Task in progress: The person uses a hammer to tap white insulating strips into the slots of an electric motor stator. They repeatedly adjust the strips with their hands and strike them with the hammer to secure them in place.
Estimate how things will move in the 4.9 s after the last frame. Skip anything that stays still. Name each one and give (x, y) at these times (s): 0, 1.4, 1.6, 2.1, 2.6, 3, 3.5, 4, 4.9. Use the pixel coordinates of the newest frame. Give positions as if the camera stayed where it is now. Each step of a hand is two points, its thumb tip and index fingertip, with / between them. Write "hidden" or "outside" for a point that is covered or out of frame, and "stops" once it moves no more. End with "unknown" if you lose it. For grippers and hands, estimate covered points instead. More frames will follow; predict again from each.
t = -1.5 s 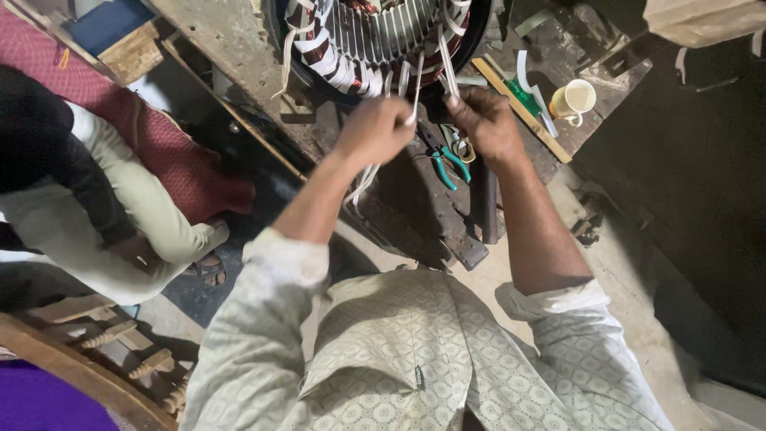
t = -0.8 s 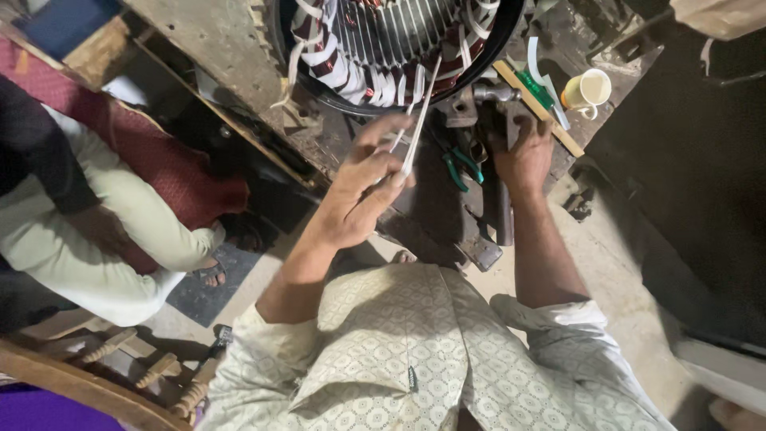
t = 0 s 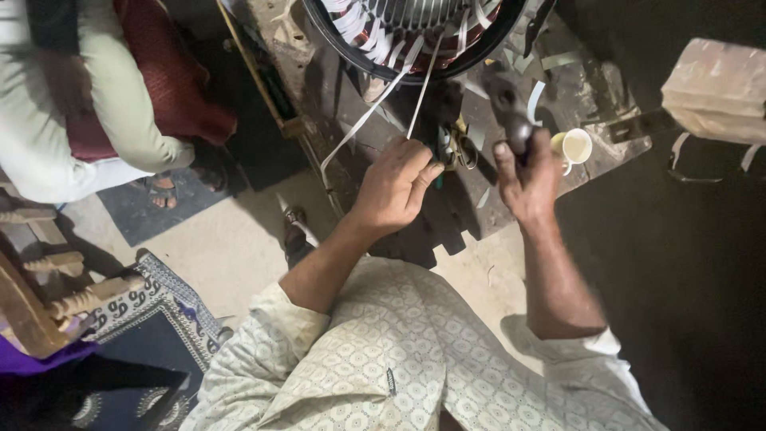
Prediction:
ball-peen hammer with dark handle: (522, 150) (538, 107) (539, 98) (508, 44) outside (531, 11) (540, 25) (534, 124) (571, 83)
long white insulating strip: (423, 96) (414, 99) (403, 101) (392, 76) (398, 81) (405, 93) (403, 88) (399, 90) (416, 104)
left hand: (436, 166)/(425, 166) (419, 182)/(404, 184) (402, 173)/(392, 172) (379, 153)/(375, 152) (374, 164)/(372, 159) (381, 173)/(378, 174) (378, 169)/(378, 166) (382, 170)/(378, 168) (421, 188)/(413, 188)
right hand: (503, 143)/(518, 138) (538, 96)/(524, 73) (489, 84)/(482, 48) (479, 51)/(470, 13) (496, 19)/outside (505, 33)/outside (510, 43)/(507, 10) (490, 90)/(483, 64) (522, 97)/(511, 76)

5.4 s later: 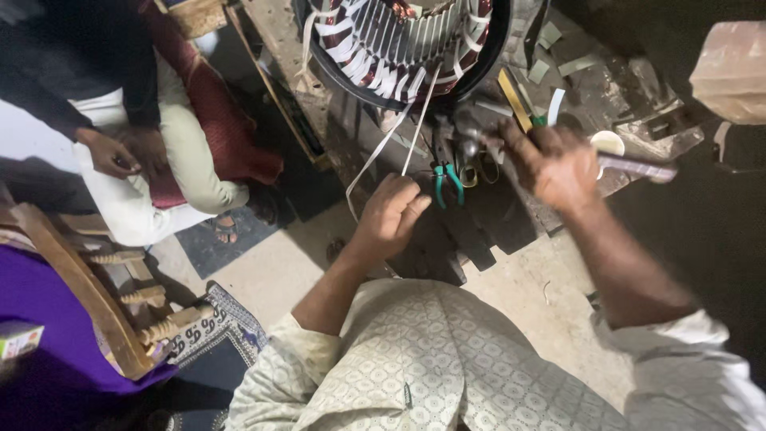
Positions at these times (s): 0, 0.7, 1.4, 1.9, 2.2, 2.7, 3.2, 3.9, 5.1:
ball-peen hammer with dark handle: (557, 151) (536, 182) stops
long white insulating strip: (419, 126) (427, 130) (440, 142) (435, 142) (436, 141) (405, 135) (259, 76) (367, 110) (403, 137)
left hand: (427, 199)/(413, 201) (427, 244)/(416, 233) (418, 82)/(425, 41) (379, 124)/(385, 110) (395, 139)/(390, 132) (411, 79)/(422, 82) outside (325, 154)/(321, 140) (385, 176)/(393, 172)
right hand: (513, 154)/(515, 128) (460, 147)/(467, 150) (432, 153)/(430, 162) (430, 149)/(425, 157) (431, 152)/(427, 158) (398, 151)/(390, 150) (437, 157)/(429, 158) (437, 163)/(435, 162) (433, 138)/(438, 115)

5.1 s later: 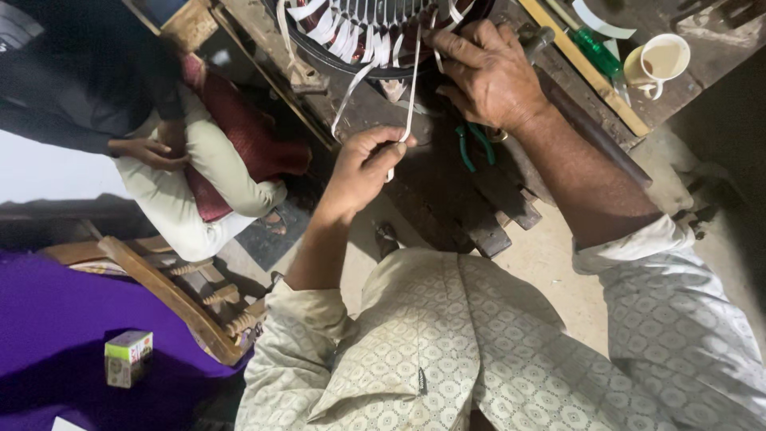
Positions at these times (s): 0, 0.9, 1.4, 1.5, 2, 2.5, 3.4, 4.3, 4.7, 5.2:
ball-peen hammer with dark handle: (583, 116) hidden hidden hidden (585, 106) (601, 98) (565, 49) (496, 39) (370, 4) (475, 38)
long white insulating strip: (412, 102) (410, 73) (399, 90) (403, 93) (410, 88) (408, 88) (413, 87) (418, 88) (413, 89) (412, 94)
left hand: (402, 149)/(410, 142) (413, 131)/(420, 138) (426, 178)/(409, 182) (428, 185)/(409, 188) (447, 188)/(431, 186) (449, 179)/(433, 178) (460, 182)/(445, 179) (447, 192)/(433, 190) (424, 199)/(415, 190) (417, 200)/(405, 192)
right hand: (446, 94)/(447, 67) (463, 47)/(444, 26) (485, 42)/(469, 24) (479, 41)/(463, 24) (552, 98)/(577, 66) (571, 83)/(600, 73) (521, 81)/(549, 35) (513, 26)/outside outside (495, 13)/outside

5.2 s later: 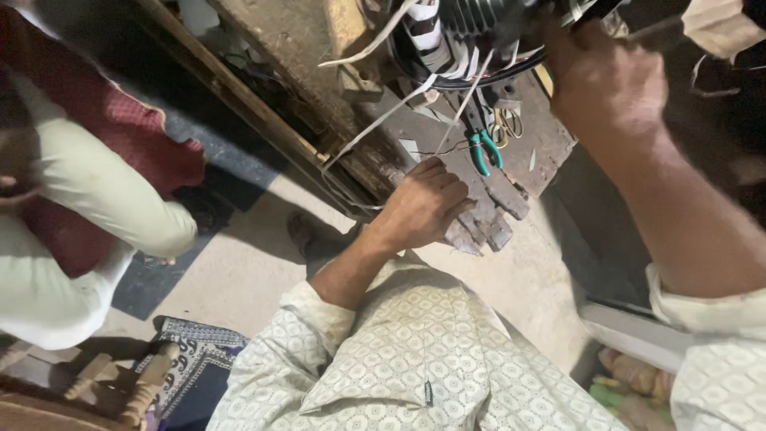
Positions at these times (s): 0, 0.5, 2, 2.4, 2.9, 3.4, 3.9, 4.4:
ball-peen hammer with dark handle: (604, 72) (625, 61) (582, 104) (619, 87) (599, 58) (589, 123) (542, 172) (536, 176)
long white insulating strip: (463, 105) (464, 100) (457, 102) (461, 102) (459, 102) (447, 128) (446, 96) (448, 103)
left hand: (473, 208)/(458, 202) (472, 207)/(459, 199) (472, 205)/(466, 200) (492, 195)/(480, 196) (487, 190)/(478, 190) (481, 189)/(469, 188) (460, 201)/(444, 201) (465, 215)/(449, 210)
right hand: (573, 45)/(566, 20) (564, 57)/(555, 25) (527, 97)/(541, 94) (539, 77)/(552, 69) (544, 54)/(552, 48) (522, 96)/(514, 72) (503, 148)/(515, 137) (500, 138)/(513, 127)

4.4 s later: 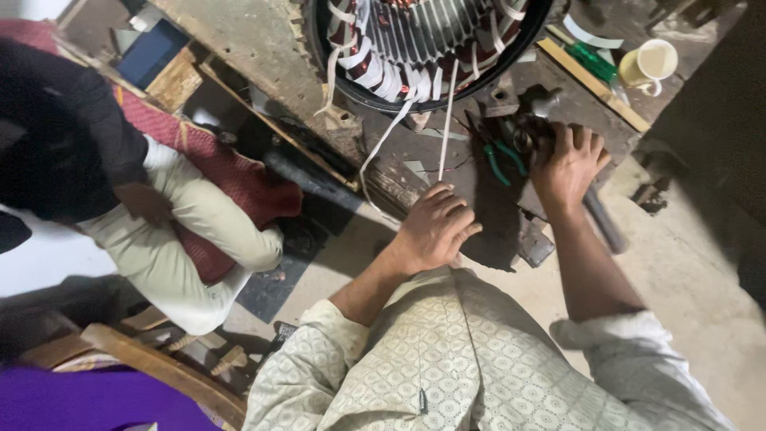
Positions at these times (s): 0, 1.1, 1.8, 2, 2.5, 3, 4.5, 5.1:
ball-peen hammer with dark handle: (572, 180) (562, 167) stops
long white insulating strip: (446, 123) (452, 122) (453, 118) (452, 114) (398, 153) (289, 223) (409, 162) (425, 195)
left hand: (480, 228)/(464, 224) (394, 72)/(383, 45) (408, 115)/(396, 97) (410, 111)/(403, 104) (386, 260)/(384, 238) (55, 416)/outside (408, 260)/(405, 263) (420, 386)/(393, 410)
right hand: (540, 143)/(552, 129) (456, 137)/(458, 145) (455, 129)/(453, 135) (457, 127)/(455, 133) (462, 133)/(459, 142) (475, 132)/(472, 138) (460, 151)/(447, 148) (447, 113)/(452, 105)

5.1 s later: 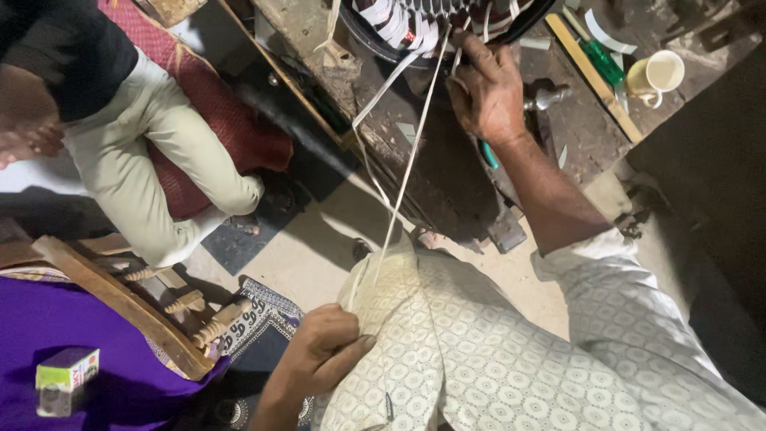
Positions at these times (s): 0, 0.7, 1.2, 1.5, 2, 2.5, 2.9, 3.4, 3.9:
ball-peen hammer with dark handle: (547, 150) (547, 150) (547, 150) (547, 150) (547, 150) (547, 150) (572, 153) (557, 69) (556, 104)
long white insulating strip: (413, 156) (377, 156) (419, 98) (446, 82) (437, 66) (431, 79) (430, 91) (428, 107) (428, 101)
left hand: (370, 340)/(339, 359) (320, 294)/(308, 303) (429, 146)/(407, 118) (459, 132)/(448, 135) (471, 133)/(442, 148) (461, 168)/(438, 168) (447, 196)/(422, 201) (425, 201)/(419, 216) (423, 201)/(412, 214)
right hand: (453, 83)/(459, 76) (396, 153)/(400, 161) (496, 114)/(505, 102) (468, 65)/(468, 38) (474, 55)/(467, 24) (520, 103)/(541, 85) (546, 130)/(564, 126) (488, 90)/(517, 65) (488, 129)/(514, 90)

